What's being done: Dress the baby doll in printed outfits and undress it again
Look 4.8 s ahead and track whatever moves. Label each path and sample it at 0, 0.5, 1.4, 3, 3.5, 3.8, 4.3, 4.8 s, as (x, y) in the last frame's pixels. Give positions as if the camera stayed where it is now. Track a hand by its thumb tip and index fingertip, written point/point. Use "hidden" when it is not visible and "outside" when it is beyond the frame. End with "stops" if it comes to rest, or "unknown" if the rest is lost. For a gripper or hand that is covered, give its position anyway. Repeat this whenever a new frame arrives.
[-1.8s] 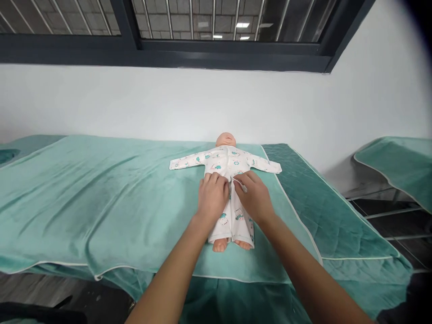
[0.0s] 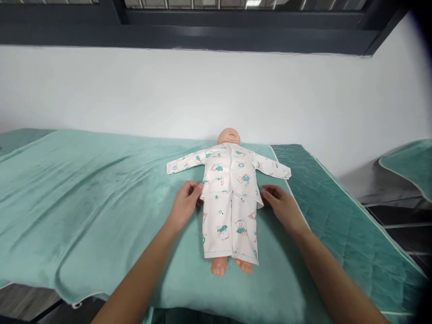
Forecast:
left hand: (201, 184)/(200, 188) (163, 168)/(169, 156) (164, 164)/(164, 160) (163, 166)/(165, 163) (205, 259)/(208, 247) (212, 261)/(213, 260) (206, 271)/(210, 270) (201, 207)/(203, 197)
right hand: (263, 189)/(262, 187) (283, 174)/(283, 170) (285, 173)/(288, 166) (289, 179)/(296, 169) (275, 271)/(274, 252) (243, 280)/(236, 261) (239, 271)/(232, 271) (252, 226)/(251, 207)

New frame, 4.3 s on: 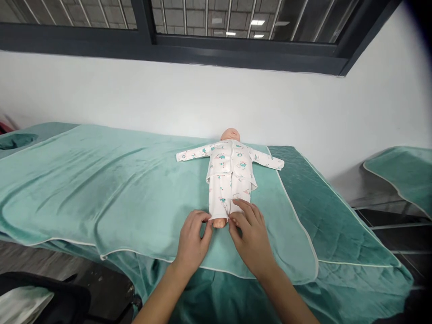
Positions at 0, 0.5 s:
left hand: (210, 223)/(213, 222) (207, 184)/(208, 177)
right hand: (235, 221)/(229, 220) (246, 194)/(246, 181)

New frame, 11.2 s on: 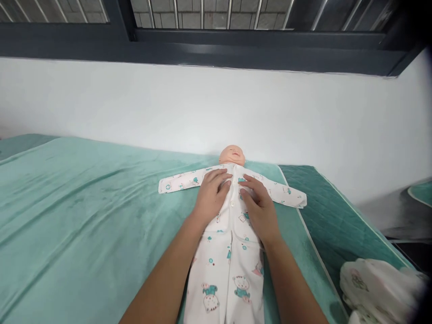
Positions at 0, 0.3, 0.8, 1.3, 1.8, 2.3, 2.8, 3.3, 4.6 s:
left hand: (229, 181)/(235, 176) (230, 183)/(236, 177) (231, 183)/(236, 178) (232, 185)/(238, 181) (232, 190)/(242, 189) (230, 187)/(234, 188) (232, 184)/(237, 178) (234, 183)/(236, 181) (231, 202)/(232, 206)
right hand: (244, 189)/(239, 184) (244, 190)/(238, 183) (243, 190)/(234, 184) (240, 192)/(239, 177) (240, 192)/(236, 180) (239, 192)/(237, 179) (242, 191)/(236, 183) (241, 192)/(235, 184) (236, 202)/(236, 202)

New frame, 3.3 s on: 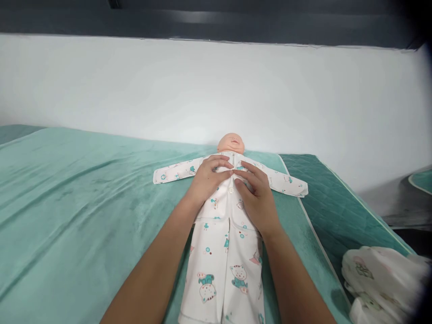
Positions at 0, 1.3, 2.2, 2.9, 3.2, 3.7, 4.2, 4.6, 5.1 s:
white printed baby jacket: (230, 186) (230, 187) (230, 188) (202, 182) (199, 180) (197, 185) (194, 199) (193, 192) (191, 194)
left hand: (232, 171)/(234, 169) (229, 191)/(230, 196) (233, 194)/(231, 193) (195, 161)/(193, 162) (197, 163)/(194, 159) (192, 168)/(192, 171) (199, 171)/(210, 160) (190, 168)/(196, 159) (188, 167)/(193, 161)
right hand: (239, 181)/(233, 172) (234, 192)/(234, 192) (232, 196)/(234, 191) (259, 178)/(255, 177) (265, 173)/(267, 171) (267, 169)/(266, 165) (254, 172)/(246, 162) (262, 168)/(259, 167) (197, 167)/(195, 164)

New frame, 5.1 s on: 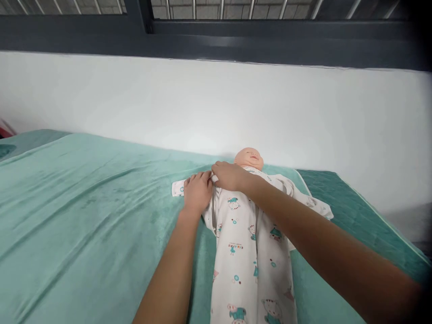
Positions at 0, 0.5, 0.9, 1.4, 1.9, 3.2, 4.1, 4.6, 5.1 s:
baby doll: (250, 222) (254, 224) (266, 227) (262, 227) (253, 226) (239, 221) (232, 221) (228, 221) (234, 224)
white printed baby jacket: (211, 208) (213, 210) (218, 208) (217, 210) (214, 210) (292, 214) (287, 212) (289, 209) (296, 214)
left hand: (209, 180)/(213, 174) (208, 180)/(211, 171) (201, 180)/(207, 175) (200, 184)/(200, 170) (204, 184)/(207, 175) (279, 191)/(280, 186) (269, 179)/(273, 172) (261, 179)/(269, 171) (280, 185)/(283, 179)
right hand: (219, 181)/(215, 177) (217, 184)/(211, 179) (233, 175)/(228, 172) (225, 179)/(221, 174) (257, 169)/(251, 162) (298, 188)/(291, 187) (304, 188)/(297, 185) (310, 188)/(302, 184) (348, 186)/(346, 177)

